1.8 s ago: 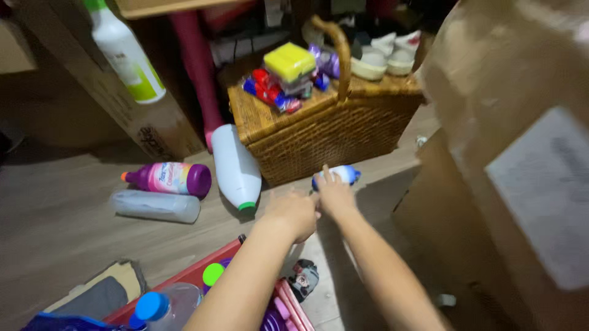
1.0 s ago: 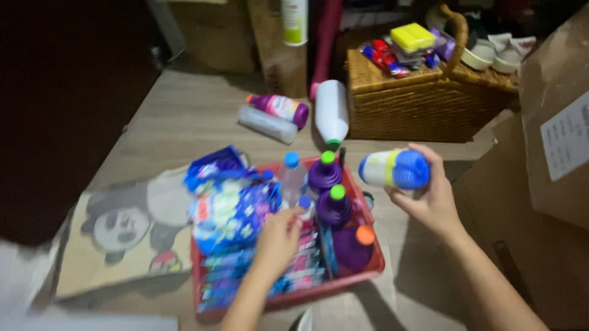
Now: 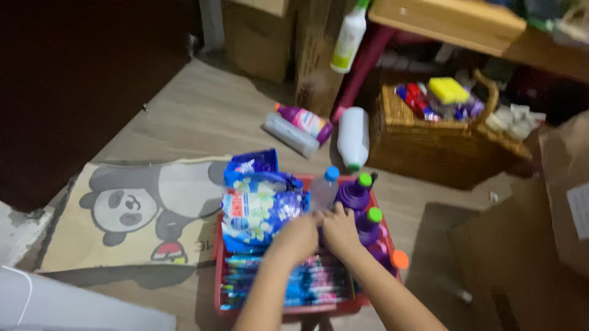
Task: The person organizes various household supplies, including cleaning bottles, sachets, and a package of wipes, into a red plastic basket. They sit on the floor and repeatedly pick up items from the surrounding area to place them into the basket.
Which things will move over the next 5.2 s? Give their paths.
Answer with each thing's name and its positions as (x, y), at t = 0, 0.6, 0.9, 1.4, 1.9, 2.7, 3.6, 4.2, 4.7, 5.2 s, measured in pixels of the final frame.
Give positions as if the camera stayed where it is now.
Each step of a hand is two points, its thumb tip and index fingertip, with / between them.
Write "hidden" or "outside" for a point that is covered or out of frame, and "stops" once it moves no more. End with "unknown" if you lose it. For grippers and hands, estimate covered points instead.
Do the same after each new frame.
red plastic basket: (304, 248) (304, 248) (304, 248) (292, 242) (302, 231) stops
small gray and black printed packet: (385, 234) (385, 234) (385, 234) (385, 234) (385, 234) (419, 262) (371, 283) (371, 275) (371, 278) (322, 239)
small white bottle with dark blue cap: hidden hidden (334, 211) (334, 211) (334, 211) (334, 211) (334, 211) (331, 195) (329, 192) (332, 198)
left hand: (311, 234)/(319, 227) (289, 235)/(297, 214) (303, 262)/(289, 218) (271, 259)/(215, 241) (275, 242)/(224, 228) (344, 287)/(339, 245) (370, 296)/(365, 272) (367, 284)/(359, 261) (367, 286)/(356, 259) (330, 242)/(315, 232)
right hand: (322, 228)/(316, 215) (316, 242)/(315, 228) (343, 276)/(348, 259) (377, 286)/(400, 272) (374, 255)/(398, 244) (417, 271)/(424, 260) (410, 304)/(413, 275) (339, 209)/(336, 204) (326, 210)/(325, 204) (339, 212)/(341, 207)

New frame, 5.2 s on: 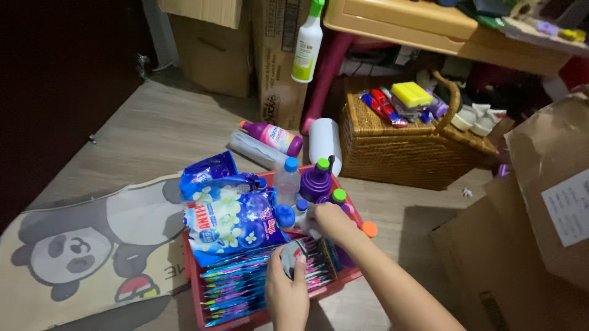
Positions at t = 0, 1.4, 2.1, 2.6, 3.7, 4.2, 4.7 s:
small gray and black printed packet: (293, 257) (297, 259) outside hidden outside outside hidden
small white bottle with dark blue cap: (302, 211) (301, 205) (289, 220) (289, 220) (289, 220) hidden hidden
left hand: (301, 260)/(285, 250) (302, 262)/(288, 252) outside/(436, 330) outside outside outside outside
right hand: (310, 224)/(311, 219) (300, 219)/(301, 216) outside outside outside outside outside

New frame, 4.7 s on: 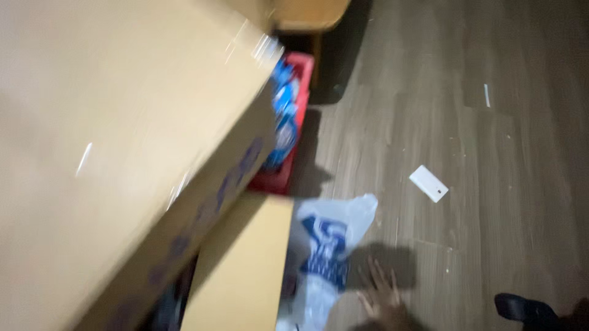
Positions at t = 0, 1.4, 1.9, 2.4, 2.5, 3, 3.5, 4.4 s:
white plastic bag with blue logo: (324, 253) outside outside (102, 205) (94, 202) (105, 267) (112, 292) (112, 292)
left hand: (301, 273)/(299, 264) outside outside outside outside outside outside (212, 222)/(226, 214)
right hand: (357, 294)/(360, 269) outside unknown

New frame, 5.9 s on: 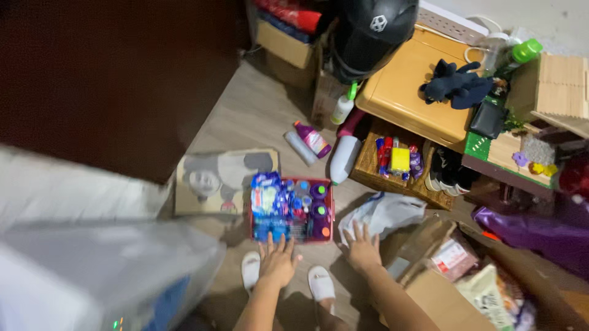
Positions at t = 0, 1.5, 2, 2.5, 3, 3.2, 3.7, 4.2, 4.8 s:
purple bleach bottle with orange cap and pink label: (313, 140) (314, 149) (310, 165) (313, 164) (307, 161) (303, 158) (318, 162) (337, 181) (358, 191)
white jug with green cap: (344, 159) (344, 159) (344, 159) (344, 159) (346, 169) (344, 166) (349, 185) (367, 197) (370, 199)
left hand: (300, 257)/(292, 238) (298, 163)/(293, 158) (312, 173)/(310, 159) (312, 172)/(309, 158) (308, 169)/(303, 158) (305, 166)/(300, 156) (318, 173)/(314, 158) (334, 196)/(333, 175) (348, 205)/(344, 176)
right hand: (340, 248)/(344, 231) (326, 167)/(334, 156) (311, 175)/(315, 163) (318, 176)/(322, 159) (339, 189)/(353, 187) (339, 186)/(351, 179) (354, 190)/(363, 180) (373, 194)/(384, 188) (377, 178)/(379, 174)

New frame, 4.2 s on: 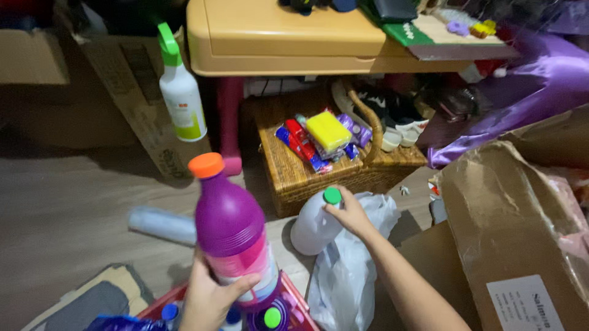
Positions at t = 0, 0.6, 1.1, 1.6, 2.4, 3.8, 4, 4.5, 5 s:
purple bleach bottle with orange cap and pink label: (235, 239) (294, 230) (280, 227) (274, 232) stops
long translucent plastic container: (164, 225) (164, 225) (164, 225) (152, 231) (111, 214) (266, 257) (215, 280) outside outside
dark blue detergent pouch: (124, 325) (124, 325) (124, 325) (124, 325) (124, 325) (124, 325) (124, 325) (124, 325) outside
left hand: (255, 277)/(224, 231) (297, 274)/(244, 217) (185, 255)/(167, 235) (192, 255)/(182, 248) (180, 241)/(152, 229) (209, 253)/(208, 239) (153, 293)/(150, 271) outside/(79, 321) outside
right hand: (322, 210)/(329, 189) (312, 170)/(311, 159) (283, 208)/(282, 198) (198, 236)/(197, 212) (231, 201)/(221, 170) (291, 230)/(319, 163) (287, 217)/(311, 161) (183, 286)/(177, 199) (120, 311)/(122, 228)

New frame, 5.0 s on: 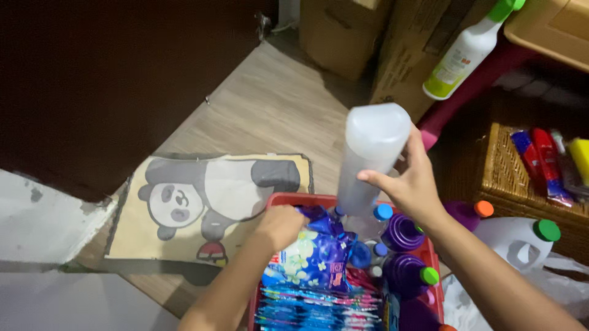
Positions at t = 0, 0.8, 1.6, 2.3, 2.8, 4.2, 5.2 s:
long translucent plastic container: (370, 158) (388, 178) (278, 250) (289, 234) (351, 279) hidden (361, 272)
blue floral detergent pouch: (306, 260) (313, 262) (324, 290) (306, 276) (298, 269) (312, 275) (310, 276)
dark blue detergent pouch: (313, 219) (296, 204) stops
left hand: (300, 226)/(306, 224) (294, 299)/(312, 230) (287, 310)/(320, 272) (282, 297)/(311, 254) (272, 289)/(297, 253) (295, 271)/(281, 244) (324, 284)/(325, 232)
right hand: (360, 179)/(389, 123) (376, 201)/(398, 134) (300, 265)/(274, 233) (312, 252)/(299, 228) (338, 264)/(327, 253) (360, 272)/(333, 242) (359, 225)/(352, 219)

